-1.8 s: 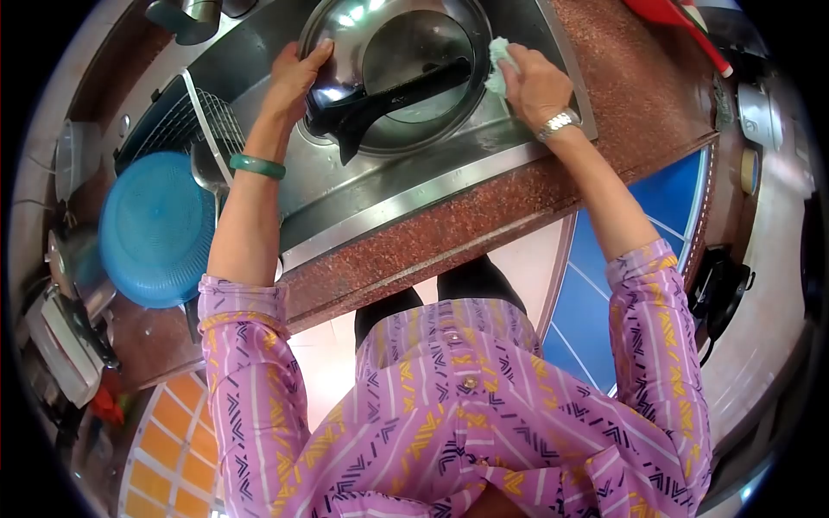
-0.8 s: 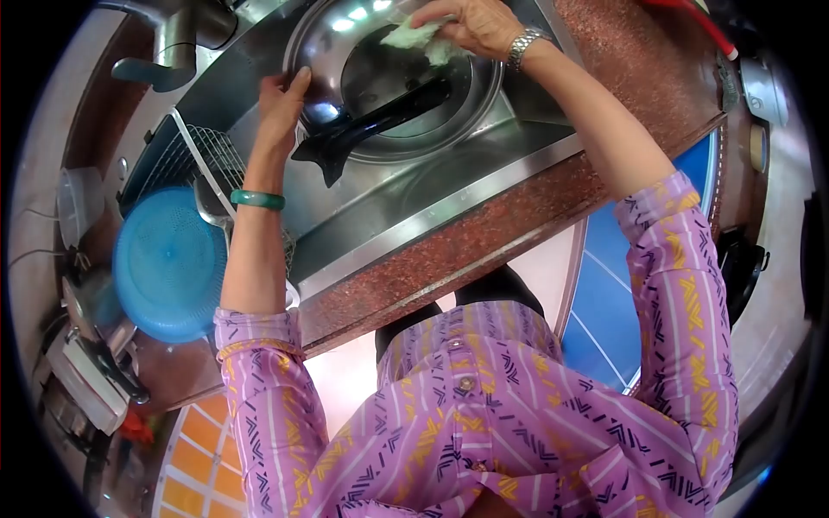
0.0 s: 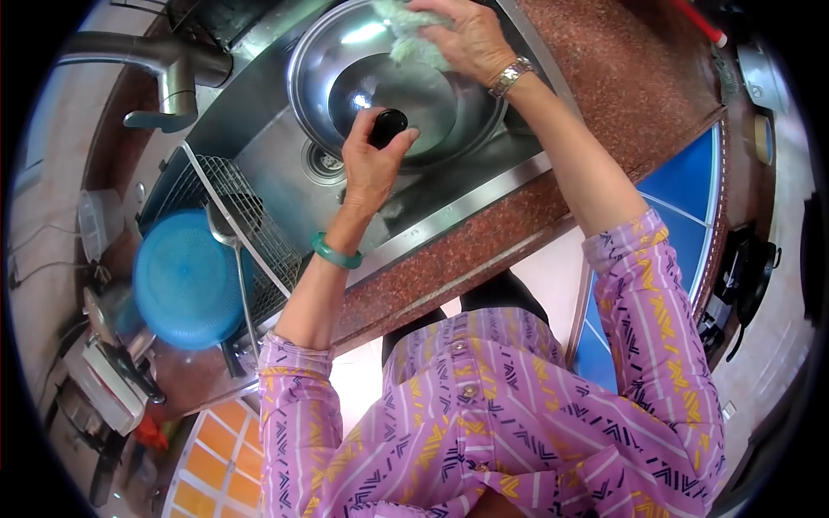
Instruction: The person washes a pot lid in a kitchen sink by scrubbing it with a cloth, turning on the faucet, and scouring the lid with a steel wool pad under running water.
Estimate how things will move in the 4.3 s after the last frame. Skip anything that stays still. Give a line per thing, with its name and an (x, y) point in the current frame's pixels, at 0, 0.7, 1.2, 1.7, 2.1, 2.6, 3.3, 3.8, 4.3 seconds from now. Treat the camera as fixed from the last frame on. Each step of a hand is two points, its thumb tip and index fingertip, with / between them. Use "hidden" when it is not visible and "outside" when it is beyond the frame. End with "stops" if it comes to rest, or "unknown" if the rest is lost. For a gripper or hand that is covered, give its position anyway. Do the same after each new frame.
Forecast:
steel and glass pot lid with black handle: (395, 85) (332, 88) (336, 88) (336, 90) (335, 91) (336, 83) stops
light green cloth: (412, 34) (382, 64) (334, 83) (305, 86) (325, 80) (297, 33) (346, 4) (288, 32) (307, 8)
left hand: (416, 134)/(395, 119) (390, 117)/(368, 117) (382, 111)/(369, 105) (374, 115)/(362, 133) (374, 111)/(368, 134) (376, 113)/(370, 128) (376, 113)/(373, 123) stops
right hand: (425, 22)/(419, 9) (415, 67)/(394, 53) (368, 76)/(346, 73) (332, 76)/(310, 67) (348, 74)/(328, 63) (321, 23)/(313, 16) outside (298, 17)/(290, 12) outside

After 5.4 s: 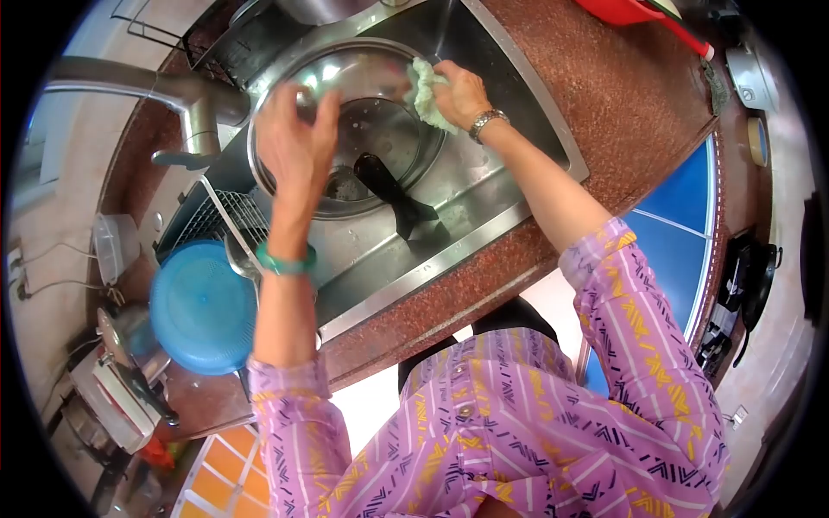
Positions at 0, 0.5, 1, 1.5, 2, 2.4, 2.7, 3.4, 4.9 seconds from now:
steel and glass pot lid with black handle: (356, 132) (360, 134) (388, 171) (372, 170) (364, 165) (364, 162) (363, 162) (360, 161) (374, 155)
light green cloth: (427, 96) (425, 90) (381, 92) (334, 111) (346, 103) (442, 131) (368, 82) (365, 105) (357, 80)
left hand: (338, 87)/(311, 91) (364, 40)/(332, 55) (308, 124)/(301, 145) (279, 155)/(283, 169) (271, 153)/(276, 164) (268, 152)/(273, 162) (270, 162)/(272, 166) (266, 166)/(274, 171) (281, 147)/(287, 155)
right hand: (437, 85)/(433, 73) (442, 82)/(437, 65) (385, 87)/(386, 73) (354, 103)/(356, 94) (360, 96)/(366, 88) (438, 121)/(446, 118) (381, 70)/(375, 64) (381, 102)/(384, 95) (364, 68)/(358, 63)

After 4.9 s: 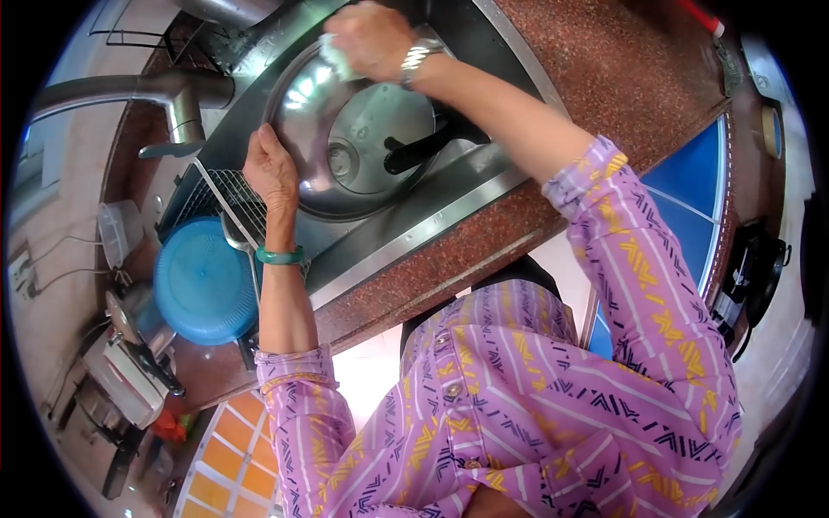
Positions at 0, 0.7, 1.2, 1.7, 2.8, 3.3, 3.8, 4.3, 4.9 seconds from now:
steel and glass pot lid with black handle: (356, 127) (347, 128) (355, 134) (375, 107) (370, 125) (346, 130) (309, 152) (333, 129) (359, 119)
light green cloth: (335, 56) (435, 74) (450, 87) (466, 101) stops
gray steel wool pad: hidden hidden hidden hidden hidden hidden outside outside (494, 84)
left hand: (263, 127)/(272, 132) (252, 137)/(261, 137) (269, 116)/(281, 120) (300, 105)/(293, 93) (307, 75)/(303, 91) (297, 94)/(297, 110) (260, 125)/(267, 141) (289, 69)/(297, 82) (328, 39)/(350, 22)
right hand: (340, 43)/(334, 39) (453, 62)/(453, 61) (303, 80)/(294, 61) (160, 192)/(147, 177) (363, 22)/(352, 39) outside outside outside (515, 117)/(525, 81)

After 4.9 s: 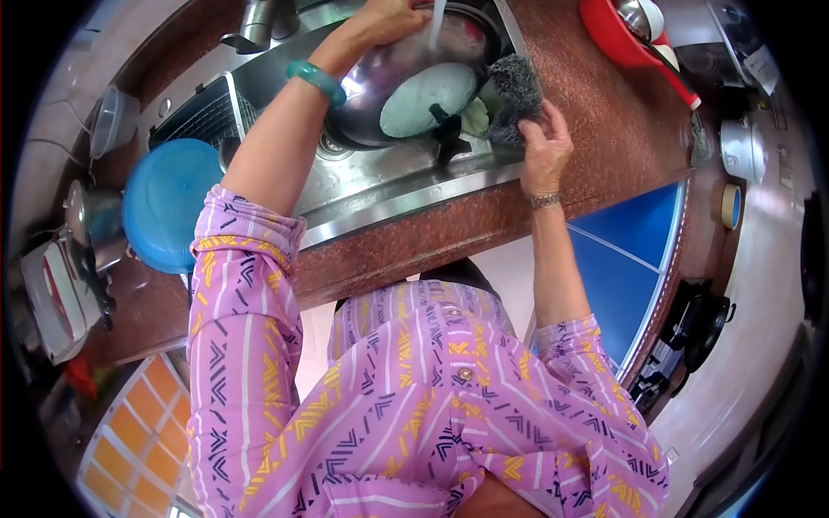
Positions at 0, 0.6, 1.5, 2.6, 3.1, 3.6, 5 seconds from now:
steel and glass pot lid with black handle: (412, 80) (430, 76) (380, 125) (413, 123) stops
gray steel wool pad: (514, 93) (529, 131) (432, 124) (361, 126) (351, 120) (397, 100) (367, 102)
left hand: (424, 14)/(438, 11) (431, 74)/(447, 52) (357, 199)/(374, 180) (353, 134)/(324, 114) (354, 132)/(326, 107) stops
right hand: (524, 120)/(536, 99) (532, 154)/(543, 136) (453, 128)/(449, 107) (381, 138)/(370, 117) (373, 130)/(356, 111) (394, 92)/(399, 89) (370, 101)/(376, 99)

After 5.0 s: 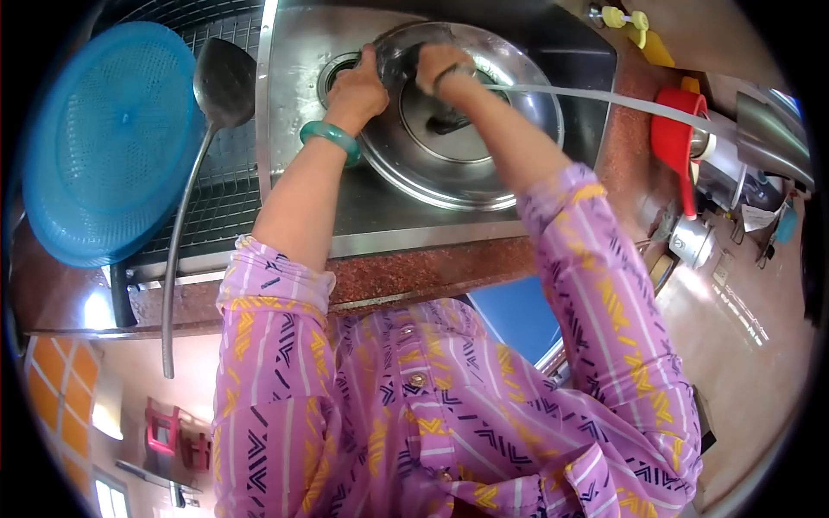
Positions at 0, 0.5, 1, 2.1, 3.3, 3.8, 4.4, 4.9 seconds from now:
steel and glass pot lid with black handle: (459, 117) (457, 113) (469, 116) (511, 184) (531, 192) (512, 178) (521, 184) (515, 178)
gray steel wool pad: (414, 62) (423, 128) (444, 98) (419, 92) (474, 109) (435, 91) (443, 100) (451, 80)
left hand: (377, 90)/(368, 48) (368, 71)/(346, 53) (375, 55)/(386, 59) (381, 132)/(468, 143) (557, 242)/(550, 237) (540, 240)/(536, 234) (540, 244)/(536, 235) (549, 241)/(540, 228)
right hand: (421, 64)/(424, 64) (431, 137)/(427, 118) (451, 115)/(453, 88) (454, 104)/(434, 71) (498, 130)/(483, 85) (468, 108)/(449, 69) (465, 115)/(440, 82) (466, 132)/(458, 71)

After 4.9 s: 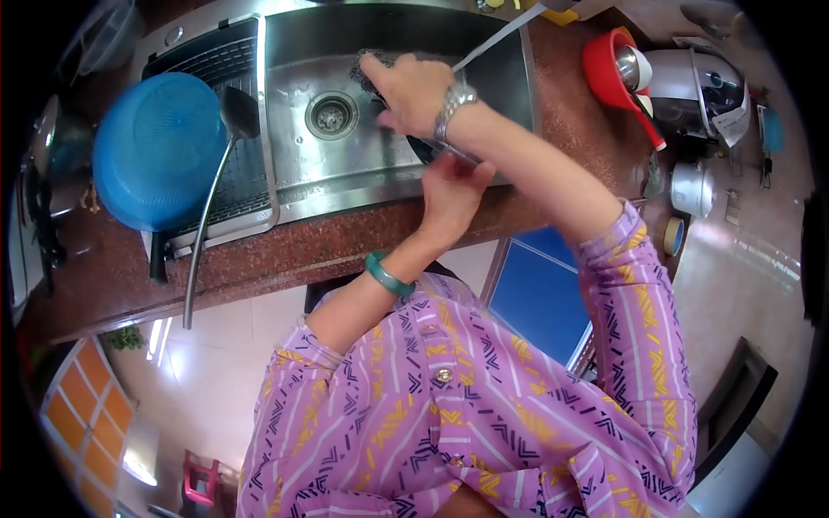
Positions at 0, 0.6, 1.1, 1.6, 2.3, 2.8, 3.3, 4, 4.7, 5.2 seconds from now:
steel and glass pot lid with black handle: (440, 127) (413, 106) (409, 98) (409, 109) (410, 107) (405, 109) (406, 109) (404, 105) (409, 110) (414, 110)
gray steel wool pad: (369, 73) (434, 134) (415, 142) (394, 119) (409, 151) (358, 113) (367, 116) (409, 147) (386, 134) (401, 141)
left hand: (488, 167)/(478, 160) (371, 97)/(384, 99) (338, 115)/(381, 119) (327, 117)/(383, 121) (330, 116)/(382, 121) (326, 115)/(376, 110) (327, 113)/(384, 118) (333, 113)/(386, 118) stops
right hand: (390, 102)/(371, 66) (459, 157)/(435, 116) (433, 140)/(421, 120) (408, 116)/(397, 98) (413, 163)/(415, 140) (365, 125)/(371, 111) (372, 125)/(378, 114) (408, 152)/(412, 141) (394, 147)/(390, 131) (408, 153)/(410, 139)

